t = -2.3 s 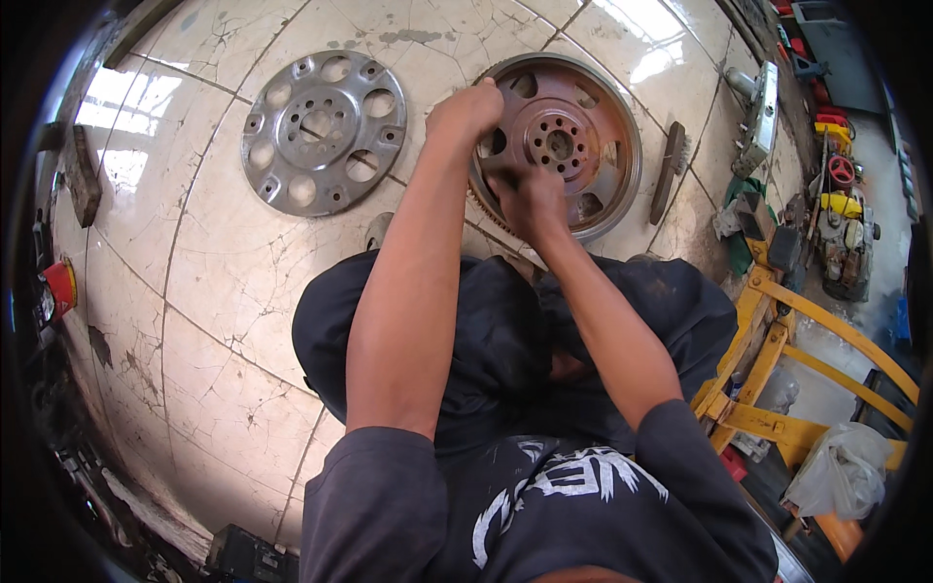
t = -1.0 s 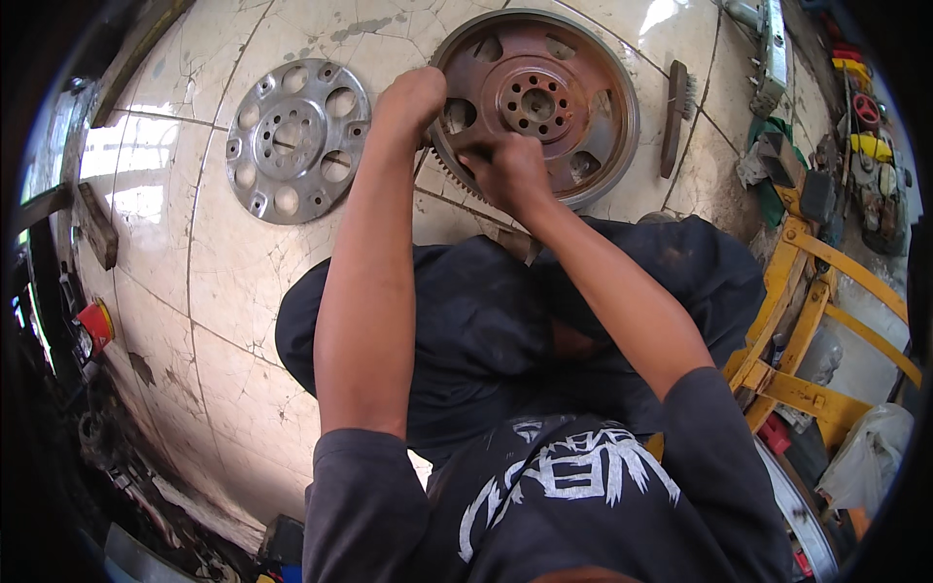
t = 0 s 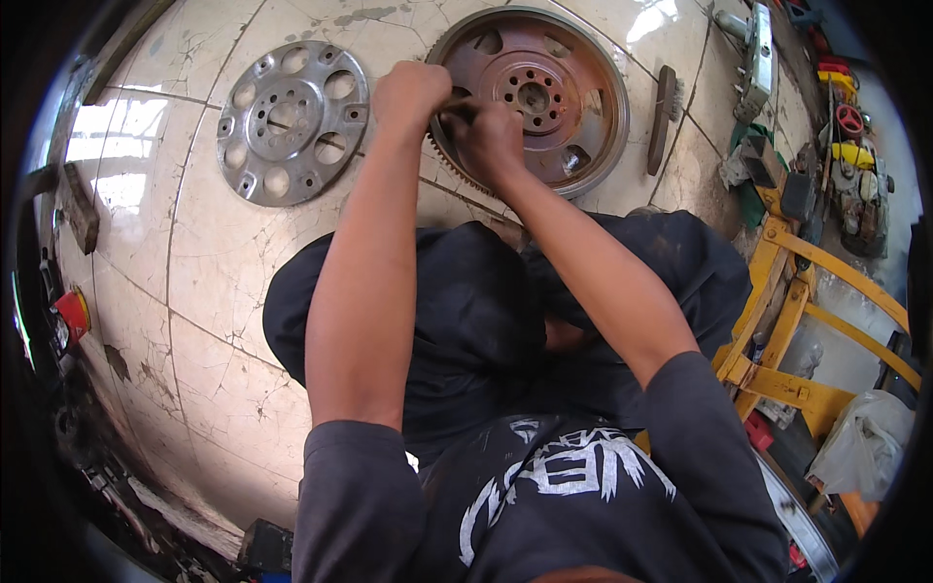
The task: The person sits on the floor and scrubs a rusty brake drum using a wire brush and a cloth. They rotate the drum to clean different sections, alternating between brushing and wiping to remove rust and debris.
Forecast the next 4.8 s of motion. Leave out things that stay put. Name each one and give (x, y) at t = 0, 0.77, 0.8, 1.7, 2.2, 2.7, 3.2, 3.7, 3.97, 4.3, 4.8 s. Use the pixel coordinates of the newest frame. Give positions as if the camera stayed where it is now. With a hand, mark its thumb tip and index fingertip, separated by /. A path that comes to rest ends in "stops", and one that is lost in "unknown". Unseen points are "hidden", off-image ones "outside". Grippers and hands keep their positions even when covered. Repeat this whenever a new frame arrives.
small brown piece of abrasive cloth: (459, 112) (431, 115) (436, 118) (525, 185) (542, 187) (550, 188) (555, 188) (564, 192) (447, 158) (565, 196) (601, 176)
left hand: (431, 84)/(422, 91) (418, 94)/(393, 102) (417, 94)/(392, 101) (414, 97)/(399, 102) (411, 94)/(394, 104) (405, 90)/(383, 97) (416, 93)/(401, 102) (408, 99)/(385, 113) (412, 98)/(393, 106) (412, 96)/(394, 103) (414, 94)/(399, 101)
right hand: (447, 117)/(445, 108) (436, 128)/(435, 122) (437, 131)/(436, 126) (510, 185)/(504, 180) (527, 192)/(522, 187) (557, 184)/(537, 183) (555, 181)/(545, 182) (568, 188)/(554, 187) (458, 162)/(451, 163) (574, 187)/(555, 192) (604, 168)/(592, 172)

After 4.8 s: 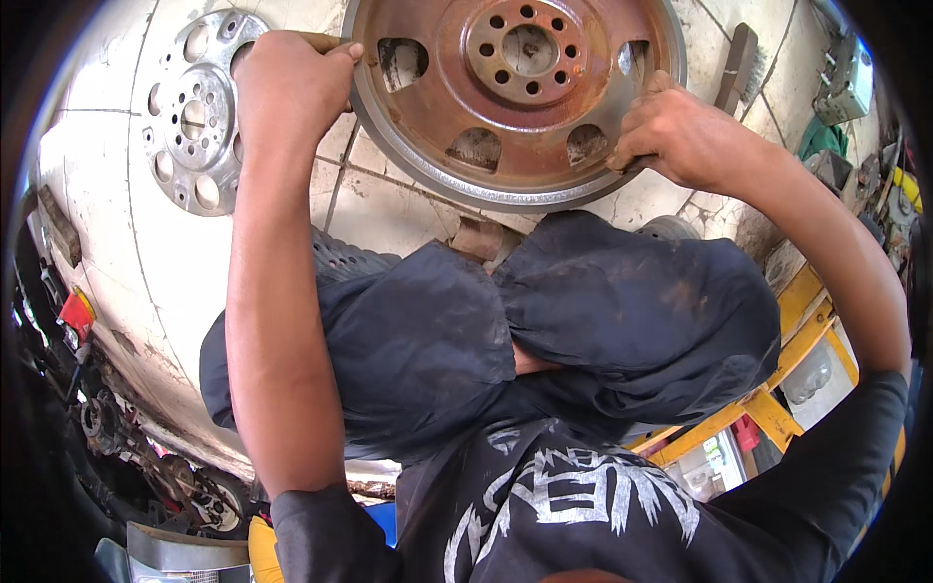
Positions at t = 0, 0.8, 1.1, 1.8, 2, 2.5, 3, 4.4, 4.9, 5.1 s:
rusty toothed flywheel (drum): (523, 55) (527, 51) (532, 49) (527, 50) (531, 51) (529, 54) (543, 55) (523, 51) (512, 51) (507, 52)
small brown piece of abrasive cloth: (630, 165) (555, 180) (614, 158) (547, 179) (561, 159) (573, 172) (539, 171) (580, 163) (614, 143) hidden
left hand: (349, 47)/(336, 55) (358, 39)/(344, 44) (365, 39)/(343, 54) (362, 36)/(340, 49) (359, 36)/(340, 45) (361, 41)/(343, 53) (374, 30)/(348, 46) (573, 164)/(576, 154) (612, 140)/(604, 132) (625, 116)/(624, 110)
right hand: (636, 155)/(618, 156) (559, 183)/(549, 171) (619, 161)/(613, 156) (544, 193)/(535, 175) (558, 182)/(540, 157) (579, 173)/(567, 159) (553, 175)/(540, 162) outside outside outside

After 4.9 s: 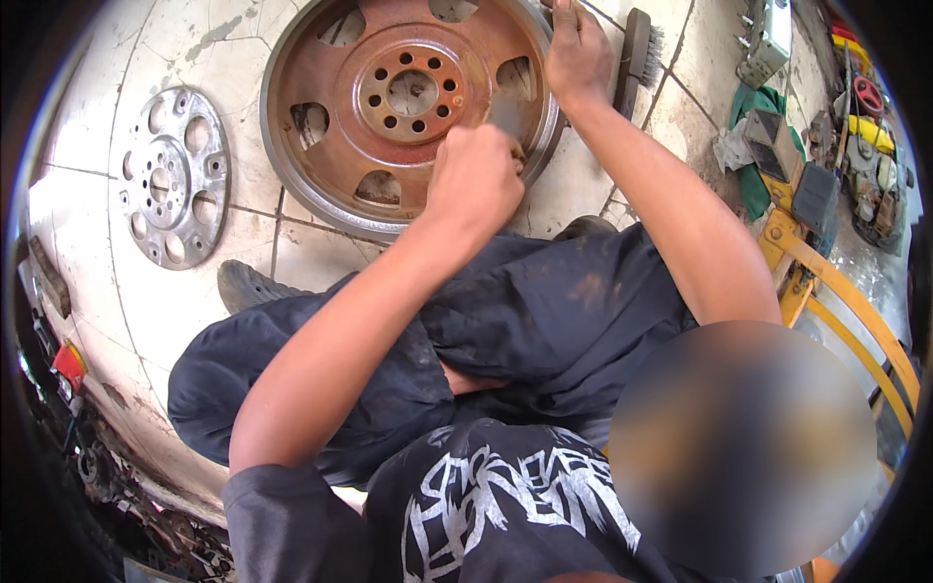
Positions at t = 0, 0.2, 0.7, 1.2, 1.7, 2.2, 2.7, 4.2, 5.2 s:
small brown piece of abrasive cloth: (518, 160) hidden hidden hidden hidden hidden hidden (390, 136) (369, 71)
left hand: (514, 158)/(508, 153) (523, 132)/(524, 127) (524, 123)/(515, 125) (514, 138)/(516, 132) (523, 91)/(524, 84) (517, 90)/(524, 78) (522, 78)/(510, 69) (376, 146)/(386, 118) (342, 83)/(345, 65)
right hand: outside/(549, 5) outside/(546, 3) outside/(549, 4) outside outside outside outside (411, 137)/(405, 107) (360, 105)/(377, 62)

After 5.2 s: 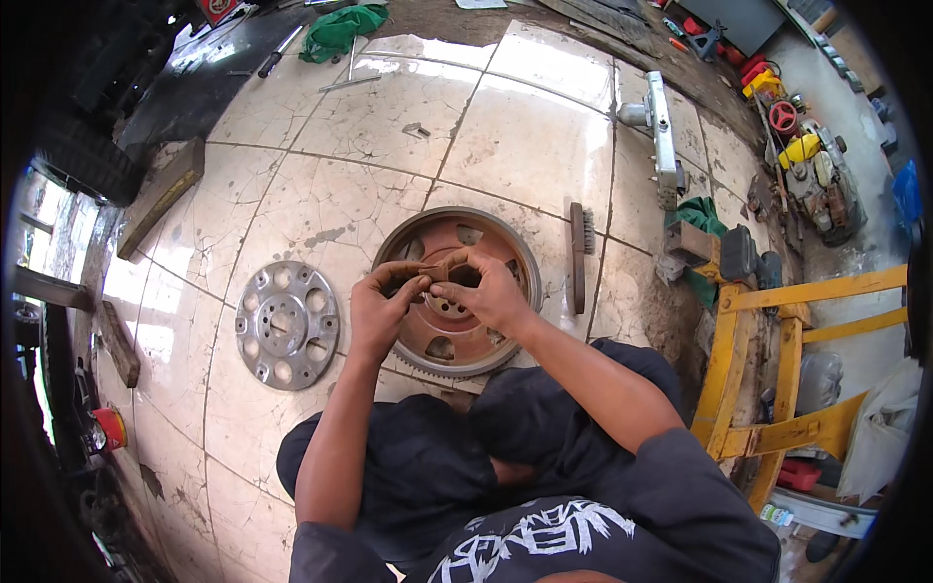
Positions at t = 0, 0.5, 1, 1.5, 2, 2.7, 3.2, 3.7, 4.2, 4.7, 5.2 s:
small brown piece of abrasive cloth: (436, 274) (443, 278) (420, 276) (421, 279) (424, 280) (435, 278) (433, 312) (410, 320) (397, 318) (390, 295) (387, 299)
left hand: (425, 279)/(423, 270) (426, 285)/(423, 268) (420, 284)/(413, 260) (416, 289)/(408, 266) (408, 285)/(403, 265) (424, 283)/(424, 271) (377, 261)/(371, 258) (358, 265)/(375, 261) (352, 265)/(370, 262) stops
right hand: (433, 291)/(438, 270) (427, 303)/(438, 272) (428, 294)/(430, 279) (430, 291)/(428, 270) (431, 283)/(426, 272) (433, 279)/(434, 266) (431, 318)/(428, 308) (402, 328)/(403, 314) (400, 318)/(393, 307) (389, 298)/(387, 286) (390, 302)/(384, 293)

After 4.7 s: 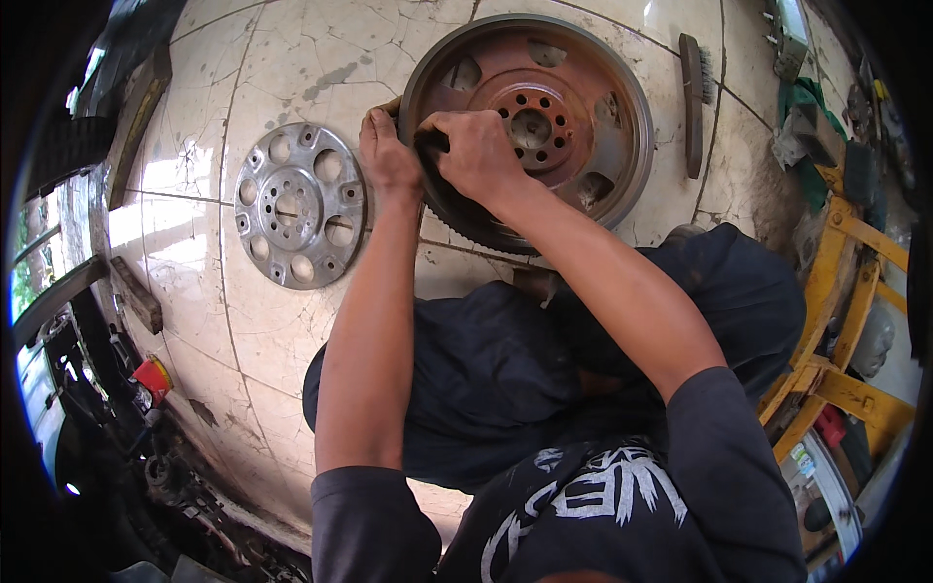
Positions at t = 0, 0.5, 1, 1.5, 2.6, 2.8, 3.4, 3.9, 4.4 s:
small brown piece of abrasive cloth: (433, 143) (428, 150) (440, 183) (433, 150) (442, 191) (448, 178) (480, 207) (512, 226) (492, 218)
right hand: (432, 147)/(426, 132) (434, 153)/(423, 142) (439, 188)/(436, 175) (428, 155)/(426, 141) (453, 188)/(442, 182) (458, 181)/(446, 175) (476, 198)/(465, 189) (500, 222)/(489, 213) (487, 217)/(482, 210)

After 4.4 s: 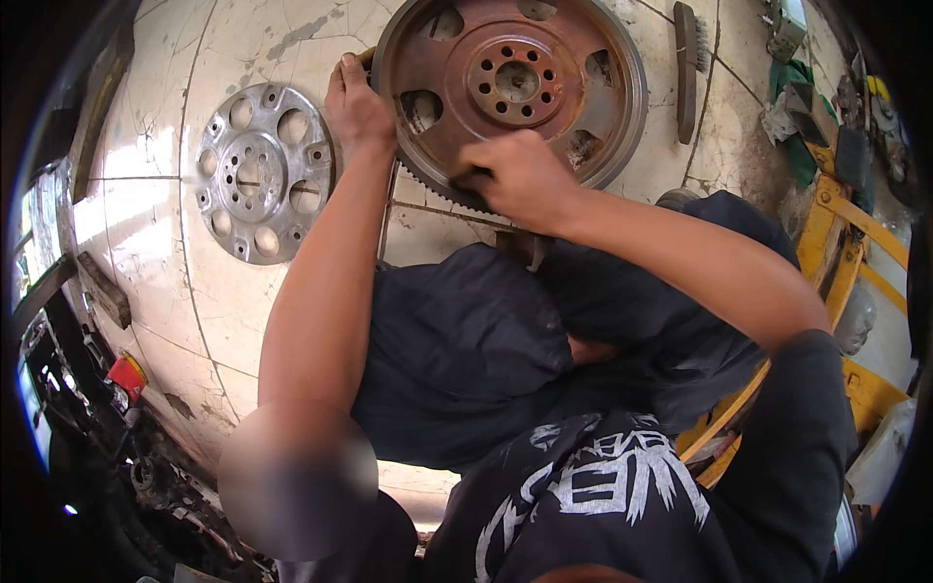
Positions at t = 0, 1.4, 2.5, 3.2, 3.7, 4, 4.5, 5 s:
small brown piece of abrasive cloth: (472, 178) (414, 107) (409, 80) (403, 71) (401, 97) (404, 72) (407, 135) (397, 97)
left hand: (342, 57)/(372, 53) (341, 61)/(375, 54) (342, 62)/(374, 51) (332, 63)/(367, 54) (336, 63)/(369, 56) (335, 63)/(369, 54) (327, 67)/(364, 56) (321, 68)/(360, 57)
right hand: (467, 177)/(462, 170) (409, 120)/(408, 115) (398, 84)/(400, 77) (390, 81)/(392, 75) (397, 95)/(394, 89) (394, 79)/(396, 72) (399, 120)/(399, 112) (393, 98)/(390, 92)

